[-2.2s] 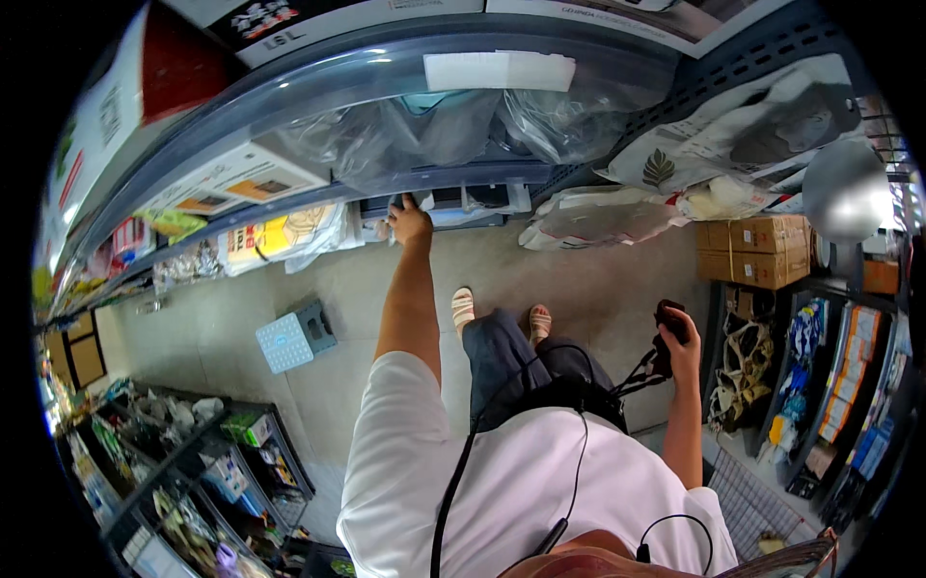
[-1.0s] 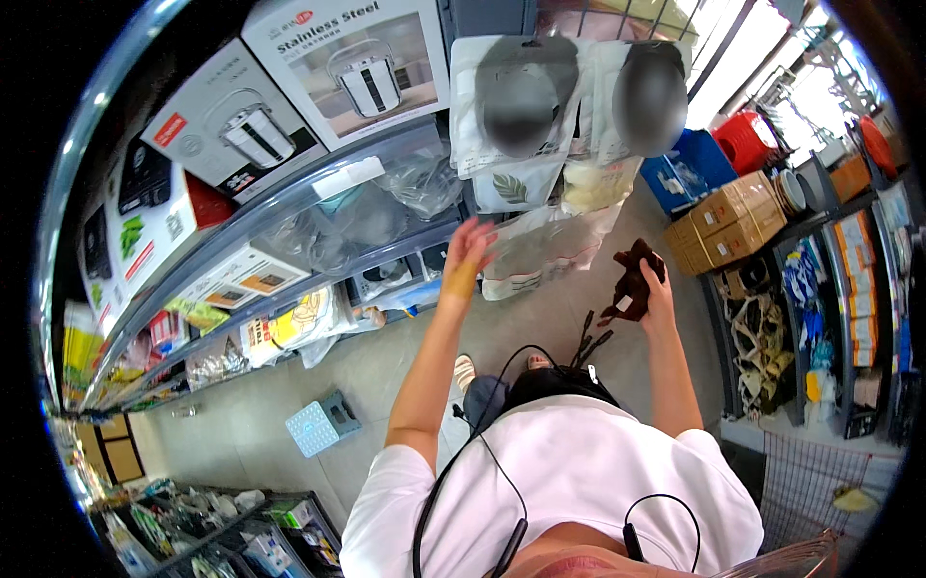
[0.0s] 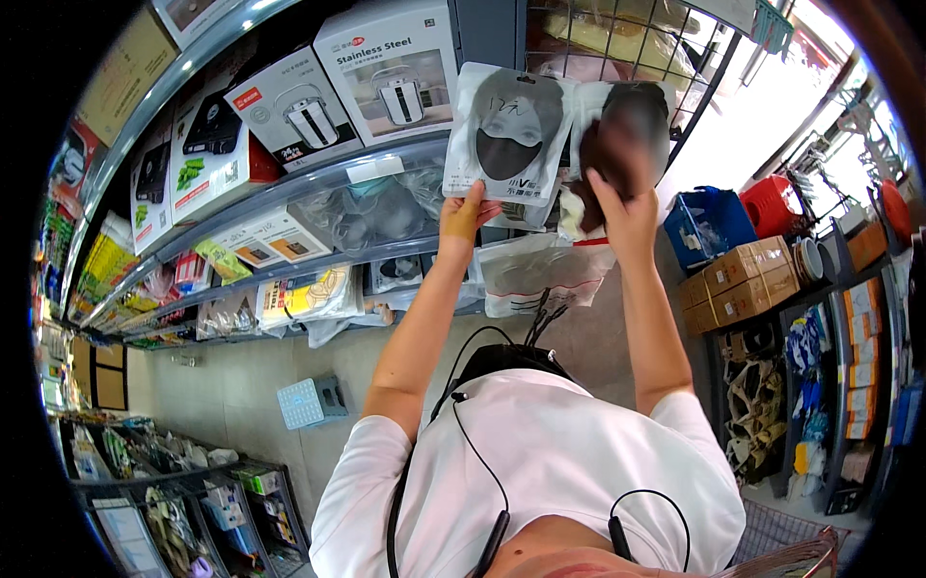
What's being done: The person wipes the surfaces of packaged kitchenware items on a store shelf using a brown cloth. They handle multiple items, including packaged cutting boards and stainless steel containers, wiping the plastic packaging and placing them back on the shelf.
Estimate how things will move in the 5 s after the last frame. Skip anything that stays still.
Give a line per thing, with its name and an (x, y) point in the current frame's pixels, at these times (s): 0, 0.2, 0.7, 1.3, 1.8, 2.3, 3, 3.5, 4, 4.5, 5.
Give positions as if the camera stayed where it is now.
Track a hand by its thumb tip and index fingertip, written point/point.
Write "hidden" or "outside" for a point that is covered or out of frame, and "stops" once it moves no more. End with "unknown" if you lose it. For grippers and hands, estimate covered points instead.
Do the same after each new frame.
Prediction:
brown cloth: (600, 176) (490, 91) (509, 185) (544, 114) (563, 229) (536, 239) (594, 203) (490, 209) (506, 176) (471, 147) (566, 150)
white face mask packet with printed face: (506, 133) (498, 144) (519, 133) (504, 139) (508, 148) (529, 149) (537, 122) (478, 160) (489, 195) (488, 196) (487, 184)
left hand: (478, 185)/(487, 185) (485, 184)/(494, 190) (493, 208)/(503, 195) (460, 181)/(480, 184) (452, 185)/(468, 186) (497, 207)/(503, 213) (493, 178)/(477, 155) (482, 247)/(471, 182) (444, 225)/(468, 206) (445, 222)/(465, 208) (437, 219)/(454, 204)
right hand: (589, 179)/(600, 146) (512, 119)/(492, 84) (510, 208)/(488, 187) (551, 129)/(544, 97) (562, 209)/(563, 193) (575, 170)/(549, 164) (599, 147)/(591, 135) (492, 241)/(486, 199) (511, 189)/(492, 161) (482, 165)/(463, 152) (565, 145)/(565, 119)

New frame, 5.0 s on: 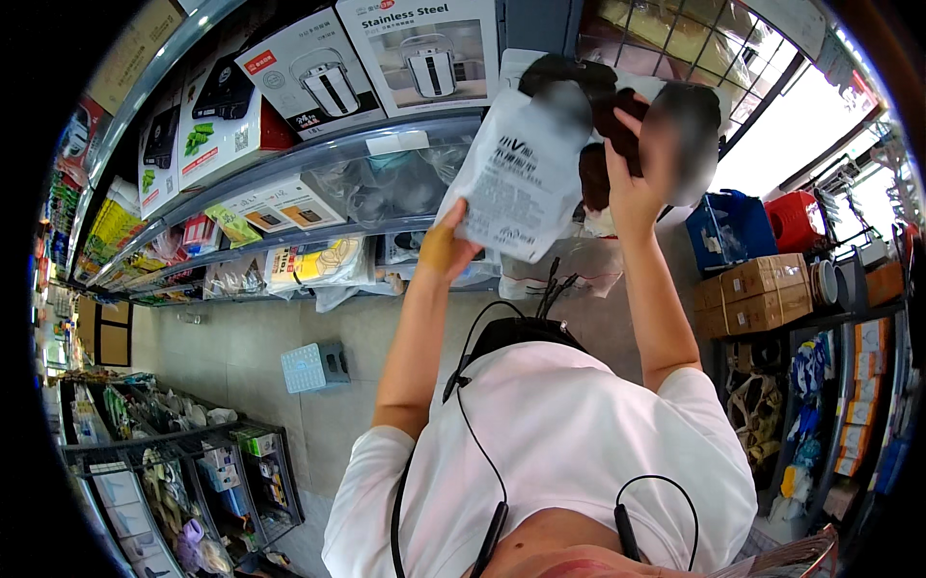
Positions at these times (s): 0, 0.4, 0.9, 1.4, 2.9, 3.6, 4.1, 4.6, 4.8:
brown cloth: (608, 147) (518, 107) (545, 144) (535, 93) (584, 177) (554, 201) (577, 212) (576, 216) (577, 227)
white face mask packet with printed face: (518, 173) (522, 162) (497, 149) (434, 191) (428, 211) (414, 215) (401, 202) (513, 117) (563, 122)
white face mask packet with printed face: (564, 87) (564, 87) (564, 87) (564, 87) (564, 87) (564, 87) (564, 87) (596, 116) (603, 116)
left hand: (459, 203)/(478, 187) (477, 167)/(493, 156) (445, 174)/(465, 159) (388, 225)/(407, 206) (385, 245)/(402, 228) (372, 251)/(388, 233) (354, 249)/(368, 224) (471, 210)/(481, 164) (538, 205)/(569, 162)
right hand: (607, 141)/(612, 114) (529, 113)/(508, 90) (552, 152)/(538, 128) (553, 106)/(535, 80) (593, 156)/(601, 130) (558, 196)/(560, 169) (577, 188)/(591, 150) (580, 176)/(578, 162) (585, 178)/(580, 162)

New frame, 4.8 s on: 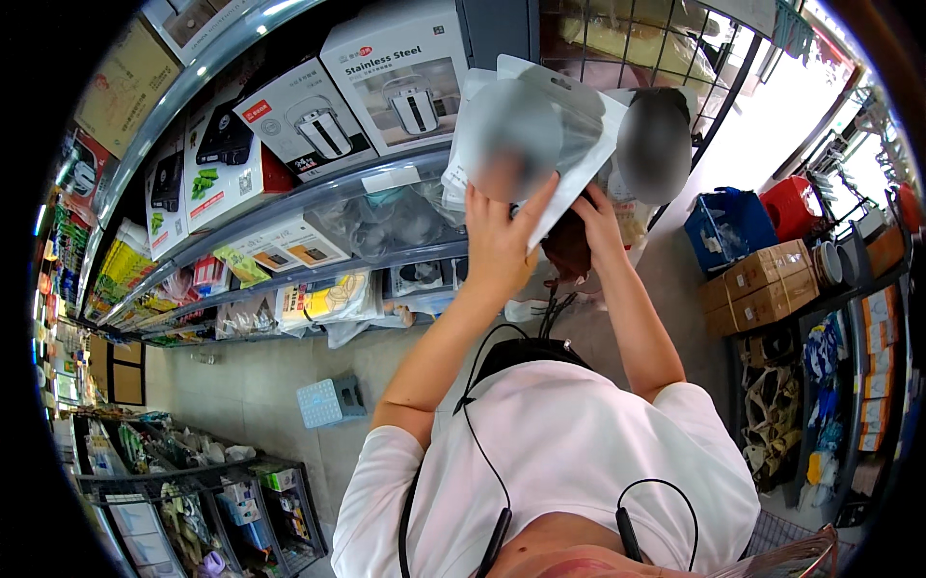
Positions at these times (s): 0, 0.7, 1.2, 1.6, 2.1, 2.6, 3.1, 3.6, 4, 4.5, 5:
brown cloth: (567, 243) (544, 252) (513, 292) (532, 219) (544, 211) (501, 220) (569, 218) (539, 293) (577, 289) (603, 271) (606, 279)
white face mask packet with printed face: (538, 144) (480, 141) (486, 177) (491, 192) (494, 204) (531, 193) (480, 218) (510, 189) (522, 194) (524, 180) (544, 208)
white face mask packet with printed face: (551, 138) (543, 143) hidden hidden hidden hidden hidden hidden (568, 201) (570, 204) hidden
left hand: (525, 225)/(547, 182) (506, 227)/(479, 178) (449, 234)/(480, 221) (469, 236)/(482, 216) (470, 239)/(484, 222) (499, 266)/(497, 231) (461, 284)/(454, 240) (499, 282)/(491, 227) (536, 289)/(547, 236) (509, 283)/(529, 241) (546, 298)/(562, 264)
right hand: (569, 195)/(564, 180) (546, 222)/(548, 198) (500, 279)/(482, 241) (527, 244)/(513, 219) (541, 215)/(530, 194) (506, 248)/(477, 237) (553, 187)/(545, 169) (519, 267)/(538, 197) (550, 245)/(557, 198) (594, 210)/(578, 213) (590, 222)/(572, 207)

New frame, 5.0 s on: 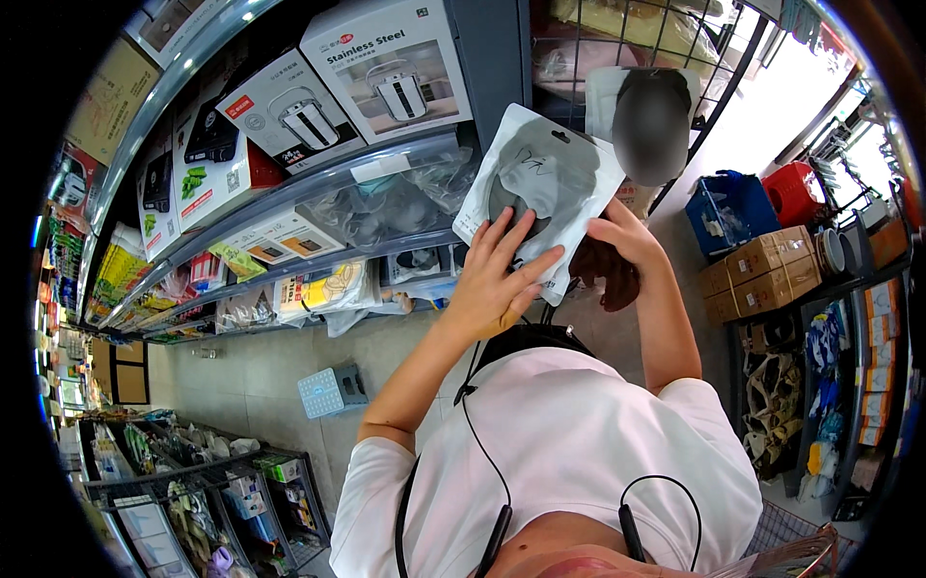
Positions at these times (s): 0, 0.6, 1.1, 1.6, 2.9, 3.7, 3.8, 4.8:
brown cloth: (605, 269) (609, 270) (612, 211) (633, 155) (617, 90) (630, 78) (630, 78) (619, 79)
white face mask packet with printed face: (538, 195) (516, 221) (520, 161) (512, 148) (476, 140) (507, 117) (507, 117) (518, 116)
left hand: (541, 289)/(558, 254) (471, 151)/(483, 142) (477, 104)/(481, 94) (470, 94)/(475, 86) (447, 84)/(451, 74) (492, 47)/(465, 43) (494, 47)/(463, 43) (504, 38)/(466, 36)
right hand: (587, 209)/(569, 193) (574, 224)/(567, 191) (592, 158)/(597, 154) (623, 94)/(620, 71) (554, 43)/(539, 38) (561, 37)/(536, 38) (562, 37)/(536, 38) (554, 45)/(536, 41)

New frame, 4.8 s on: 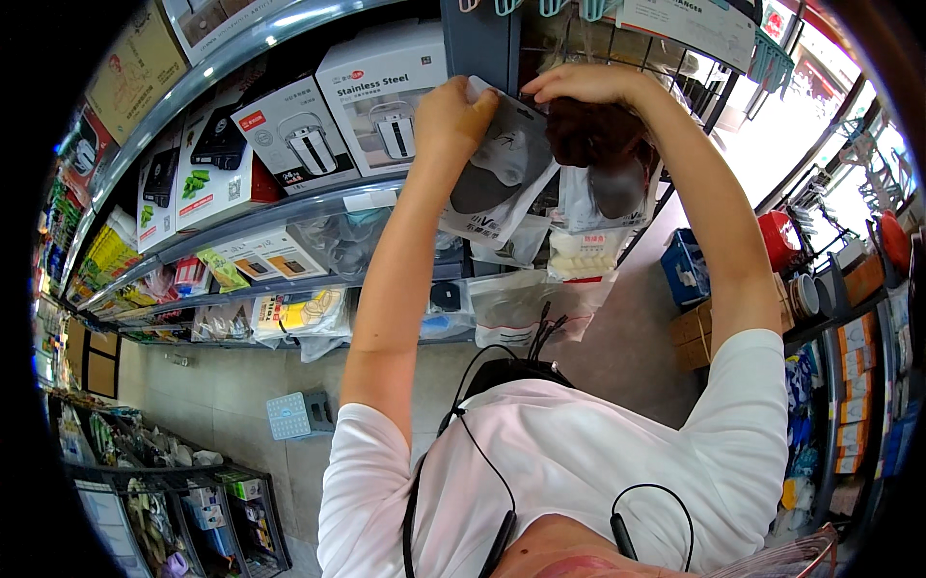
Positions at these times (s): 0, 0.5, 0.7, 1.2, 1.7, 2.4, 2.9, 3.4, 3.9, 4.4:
brown cloth: (593, 133) (593, 134) (590, 135) (590, 141) (607, 269) (559, 281) (628, 294) (562, 293) (569, 345) (582, 379)
white face mask packet with printed face: (499, 163) (501, 165) (496, 167) (493, 173) (507, 176) (511, 186) (558, 180) (502, 166) stops
left hand: (494, 90)/(461, 85) (491, 96)/(462, 91) (483, 97)/(459, 95) (470, 117)/(463, 117) (475, 154)/(475, 146) (457, 225)/(462, 227) (478, 206)/(469, 206) (452, 302)/(450, 298) (393, 345)/(384, 353) (377, 313)/(367, 320)
right hand: (537, 100)/(523, 94) (537, 100)/(522, 94) (535, 101)/(521, 95) (538, 100)/(523, 83) (599, 212)/(593, 202) (561, 234)/(559, 236) (639, 233)/(625, 226) (565, 243)/(558, 247) (575, 304)/(568, 310) (591, 342)/(585, 350)

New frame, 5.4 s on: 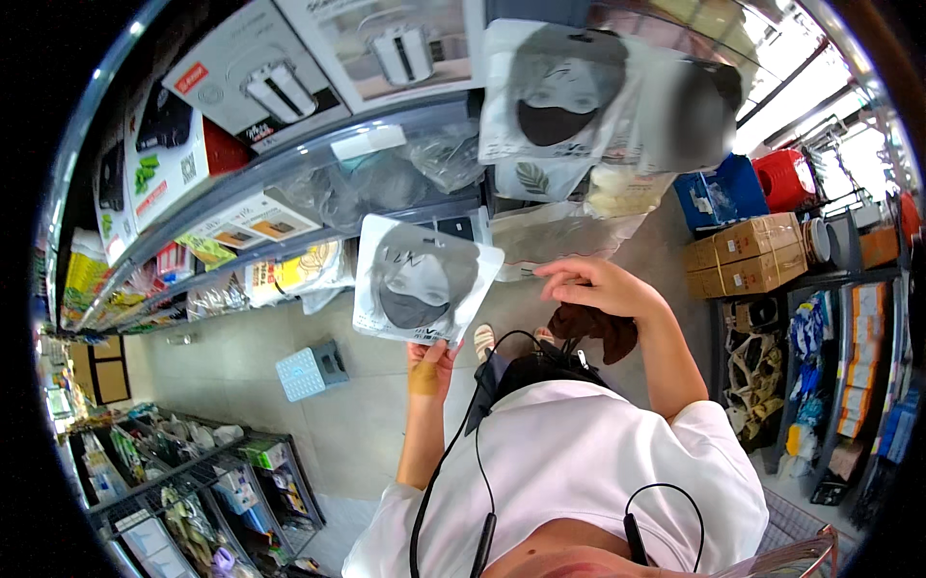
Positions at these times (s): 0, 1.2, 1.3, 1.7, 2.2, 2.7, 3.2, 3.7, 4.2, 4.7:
brown cloth: (596, 327) (647, 146) (649, 170) (651, 258) (589, 226) (607, 252) (596, 267) (517, 333) (597, 263) (589, 246)
white face mask packet with printed face: (420, 282) (561, 110) (555, 111) stops
small white pouch with leaf print: (534, 178) (534, 178) (534, 178) (534, 178) (531, 199) (541, 225) (531, 247) (530, 244) (526, 275) (522, 283)
small clear pouch with black mask: (457, 228) (457, 228) (457, 228) (457, 228) (457, 228) (457, 228) (457, 228) (472, 211) (476, 219) (476, 223)
left hand: (441, 342)/(425, 319) (521, 165)/(526, 163) (521, 166)/(526, 163) (505, 195)/(481, 178) (498, 198)/(493, 201) (508, 237)/(505, 242) (498, 278)/(481, 263) (440, 263)/(455, 243) (424, 250)/(447, 243) (422, 254)/(449, 244)
right hand: (557, 289)/(544, 275) (613, 76)/(621, 92) (617, 78)/(629, 100) (631, 204)/(626, 195) (572, 184)/(574, 183) (582, 212)/(586, 218) (569, 234)/(573, 237) (478, 298)/(472, 279) (618, 210)/(597, 207) (610, 223)/(601, 204)

